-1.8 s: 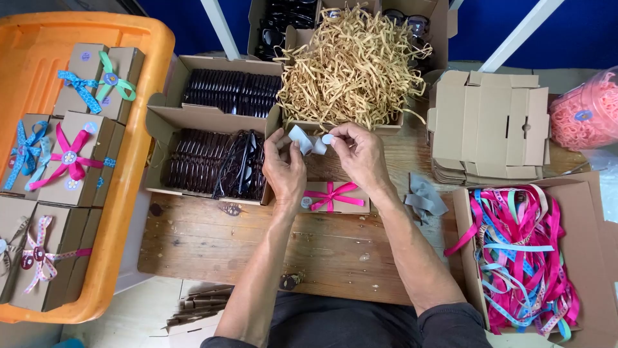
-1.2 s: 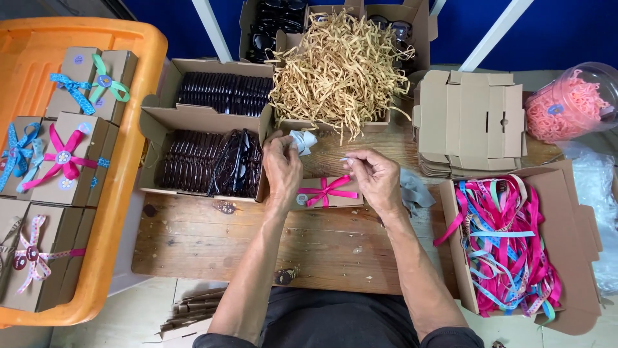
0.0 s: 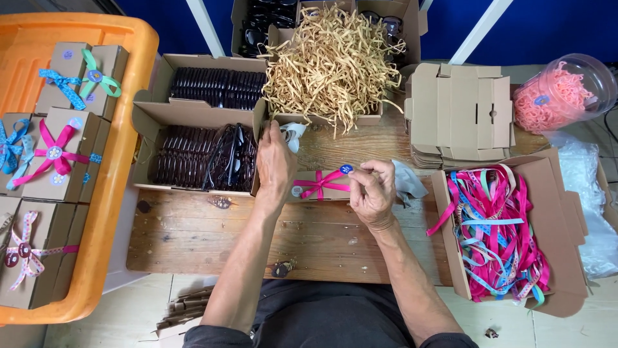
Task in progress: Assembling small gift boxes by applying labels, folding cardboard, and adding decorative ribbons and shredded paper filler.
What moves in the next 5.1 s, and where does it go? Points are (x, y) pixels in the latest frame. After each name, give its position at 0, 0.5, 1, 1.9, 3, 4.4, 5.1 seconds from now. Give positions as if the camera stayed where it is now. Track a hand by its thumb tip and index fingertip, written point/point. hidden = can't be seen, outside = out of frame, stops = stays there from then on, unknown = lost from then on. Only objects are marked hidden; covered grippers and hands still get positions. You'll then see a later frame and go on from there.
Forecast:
round blue sticker: (346, 169) (335, 175) (308, 174) (312, 192) (325, 176) (320, 184) hidden
left hand: (281, 146)/(275, 126) (325, 177)/(308, 163) (300, 177)/(286, 150) (306, 172)/(308, 160) (306, 189)/(306, 178) (311, 196)/(319, 188) (310, 195)/(307, 180)
right hand: (357, 171)/(350, 174) (344, 178)/(336, 182) (328, 184)/(321, 185) (317, 186)/(319, 171) (335, 171)/(345, 166) (328, 177)/(344, 171) (318, 191)/(318, 180)

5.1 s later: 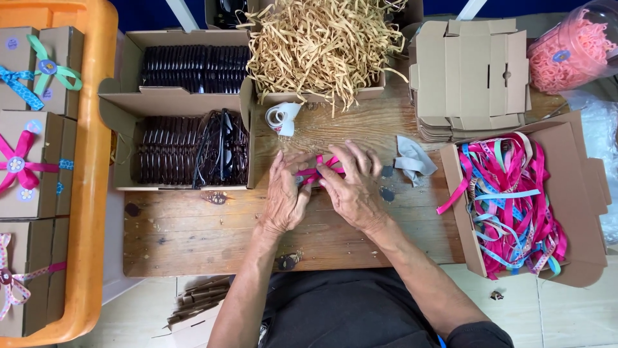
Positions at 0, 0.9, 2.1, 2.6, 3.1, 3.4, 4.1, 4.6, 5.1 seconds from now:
round blue sticker: hidden (321, 168) (321, 169) (322, 171) (323, 170) (320, 174) (229, 212) outside outside
small cardboard gift box with pink ribbon: (321, 170) (321, 170) (321, 170) (321, 170) (322, 171) (320, 173) (245, 204) outside outside
left hand: (312, 183)/(307, 167) (316, 186)/(320, 176) (316, 184)/(317, 178) (318, 185)/(321, 169) (313, 192)/(307, 155) (298, 205)/(283, 170) (218, 262)/(166, 237) outside outside
right hand: (320, 178)/(319, 166) (322, 162)/(338, 137) (327, 165)/(336, 149) (324, 167)/(335, 148) (329, 172)/(342, 141) (356, 177)/(358, 161) (294, 187)/(291, 175) (35, 88)/(29, 73) outside

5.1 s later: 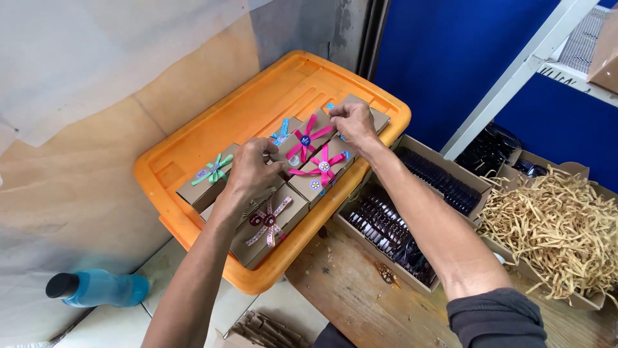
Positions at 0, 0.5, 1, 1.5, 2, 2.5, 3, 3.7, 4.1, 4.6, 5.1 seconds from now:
small cardboard gift box with pink ribbon: (304, 141) (338, 160) stops
small grey cloth: outside outside outside outside outside outside outside outside outside (544, 309) (541, 318)
left hand: (284, 167)/(277, 151) (288, 158)/(284, 144) (450, 316)/(455, 298) (501, 298)/(489, 290) (518, 309)/(518, 299) (511, 309)/(512, 299) (517, 301)/(508, 287) (509, 313)/(508, 274) outside/(517, 334) outside/(514, 328) outside/(520, 333)
right hand: (333, 123)/(327, 113) (350, 127)/(346, 123) (475, 301)/(474, 291) outside outside outside outside outside outside (488, 317)/(528, 292) outside/(547, 321)

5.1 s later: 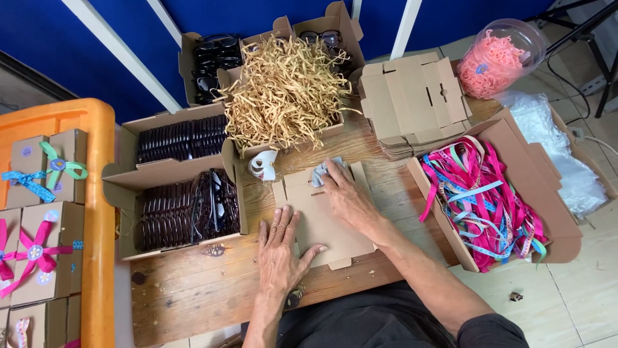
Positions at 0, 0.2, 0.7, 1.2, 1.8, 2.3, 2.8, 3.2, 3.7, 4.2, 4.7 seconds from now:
small grey cloth: (325, 172) (336, 167) (341, 156) (297, 168) (285, 192) (311, 203) (318, 211) (321, 217) (321, 217) (321, 217) (317, 213)
left hand: (325, 247)/(296, 212) (330, 239)/(300, 206) (327, 238)/(301, 204) (325, 242)/(295, 211) (313, 251)/(290, 222) (285, 193)/(277, 181) (291, 193)/(265, 171) (293, 192)/(269, 168) (296, 194)/(275, 169) (295, 195)/(282, 170) (292, 192)/(285, 173)
right hand: (339, 197)/(323, 174) (340, 177)/(335, 166) (337, 180)/(341, 159) (289, 204)/(287, 177) (283, 224)/(279, 198) (304, 227)/(308, 214) (310, 203)/(309, 198) (296, 185)/(299, 185) (300, 188)/(308, 186) (300, 189)/(307, 188) (319, 189)/(316, 194)

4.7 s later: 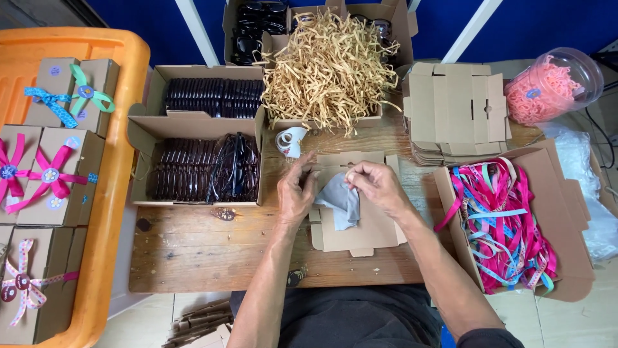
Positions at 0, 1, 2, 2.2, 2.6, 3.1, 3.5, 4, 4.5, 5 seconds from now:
small grey cloth: (341, 200) (331, 186) (309, 181) (317, 205) (326, 165) (365, 155) (389, 176) (397, 190) (399, 195) (395, 201)
left hand: (317, 174)/(315, 153) (317, 225)/(306, 204) (316, 232)/(290, 194) (322, 233)/(295, 195) (326, 231)/(327, 211) (336, 234)/(328, 209) (336, 234)/(328, 210) (336, 234)/(328, 212) (393, 171)/(383, 147) (395, 169)/(391, 161)
right hand: (349, 177)/(344, 182) (324, 232)/(321, 198) (302, 229)/(301, 186) (315, 257)/(311, 212) (302, 202)/(316, 165) (339, 186)/(363, 156) (358, 199)/(384, 176) (367, 217)/(392, 191) (381, 215)/(392, 206) (414, 155)/(414, 150)

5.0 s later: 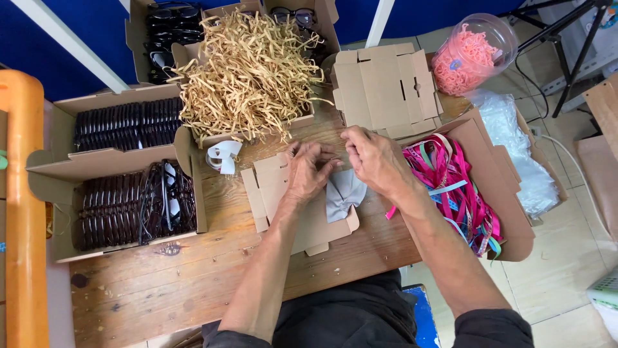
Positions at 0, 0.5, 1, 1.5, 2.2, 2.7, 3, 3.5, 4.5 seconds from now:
small grey cloth: (344, 194) (344, 194) (344, 194) (344, 194) (335, 158) (349, 190) (342, 172) (335, 156) (312, 155)
left hand: (339, 162)/(333, 155) (339, 164)/(338, 159) (339, 164)/(338, 159) (338, 158)/(338, 156) (310, 145)/(308, 124) (299, 142)/(305, 124) (302, 143)/(308, 126) (286, 196)/(278, 178) (293, 243)/(265, 202)
right hand: (350, 147)/(348, 143) (345, 160)/(336, 150) (345, 159)/(338, 151) (358, 149)/(352, 149) (311, 188)/(326, 162) (319, 226)/(340, 198) (313, 202)/(332, 176) (306, 193)/(327, 159) (272, 197)/(300, 161)

